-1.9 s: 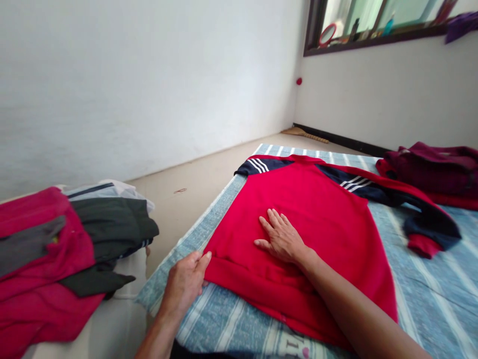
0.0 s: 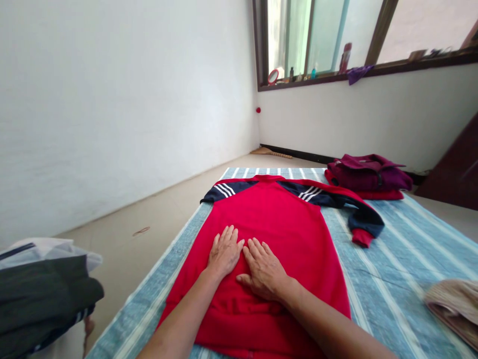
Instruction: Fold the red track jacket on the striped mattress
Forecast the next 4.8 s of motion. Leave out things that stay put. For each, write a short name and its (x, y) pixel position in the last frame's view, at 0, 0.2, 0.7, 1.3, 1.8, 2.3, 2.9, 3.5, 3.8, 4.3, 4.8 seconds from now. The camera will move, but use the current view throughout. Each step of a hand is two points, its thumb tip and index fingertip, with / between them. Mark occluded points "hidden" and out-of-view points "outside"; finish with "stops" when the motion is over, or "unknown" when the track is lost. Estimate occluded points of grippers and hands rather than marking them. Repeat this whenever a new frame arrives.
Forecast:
left hand: (240, 242)/(238, 231) (240, 241)/(238, 230) (240, 240)/(234, 229) (241, 241)/(235, 229) (242, 241)/(235, 230) (252, 245)/(242, 232) (278, 275)/(271, 251) (279, 276)/(272, 251) (281, 276)/(272, 251) (279, 278)/(270, 250) (277, 279)/(269, 252)

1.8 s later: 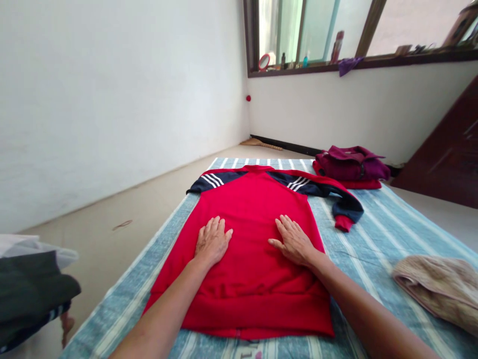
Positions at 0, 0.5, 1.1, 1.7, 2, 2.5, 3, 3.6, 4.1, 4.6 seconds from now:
left hand: (230, 231)/(222, 221) (240, 235)/(229, 223) (265, 262)/(259, 240) (266, 263)/(259, 240) (267, 263)/(259, 240) (266, 264)/(258, 239) (264, 265)/(256, 241) (263, 235)/(259, 220) (257, 230)/(248, 215) (242, 219)/(227, 210)
right hand: (269, 240)/(277, 221) (280, 247)/(282, 229) (299, 325)/(280, 310) (308, 322)/(295, 323) (318, 327)/(300, 328) (291, 337)/(277, 319) (260, 335)/(251, 303) (266, 234)/(270, 219) (267, 239)/(272, 220) unknown

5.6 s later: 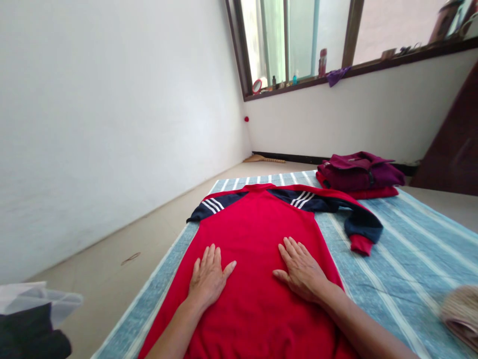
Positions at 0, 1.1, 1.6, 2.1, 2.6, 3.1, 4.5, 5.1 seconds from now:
left hand: (233, 260)/(217, 247) (215, 261)/(215, 259) (210, 259)/(212, 261) (208, 258)/(213, 262) (210, 259)/(212, 260) (212, 260)/(212, 257) stops

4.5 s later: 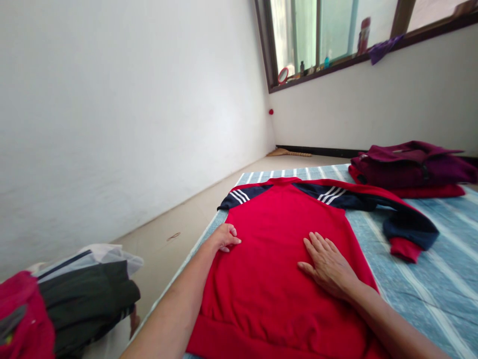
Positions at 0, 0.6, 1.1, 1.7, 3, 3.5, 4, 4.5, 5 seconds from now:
left hand: (240, 242)/(237, 237) (239, 243)/(237, 238) (240, 243)/(240, 237) (239, 250)/(239, 239) (258, 255)/(248, 238) (256, 256)/(250, 240) (255, 253)/(245, 238) (256, 252)/(248, 238) (257, 257)/(248, 241)

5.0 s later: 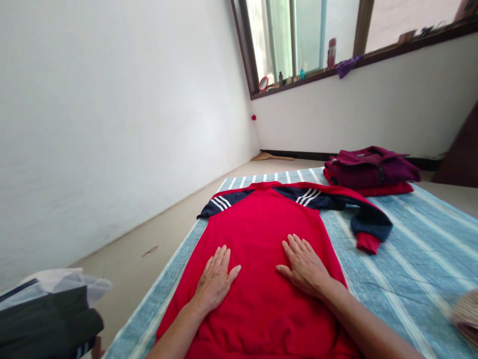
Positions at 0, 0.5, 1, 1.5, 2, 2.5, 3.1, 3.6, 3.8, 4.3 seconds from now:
left hand: (237, 268)/(229, 251) (237, 267)/(228, 251) (243, 265)/(229, 250) (247, 266)/(234, 248) (248, 262)/(235, 246) (252, 263)/(241, 245) (261, 260)/(249, 243) (262, 241)/(248, 228) (259, 239)/(244, 229) unknown

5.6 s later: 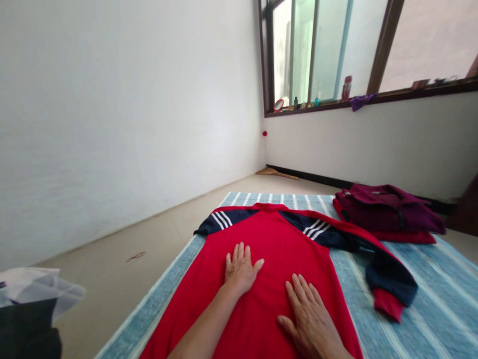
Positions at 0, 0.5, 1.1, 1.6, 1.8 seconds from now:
left hand: (260, 260)/(247, 247) (259, 255)/(247, 243) (255, 248)/(243, 237) unknown

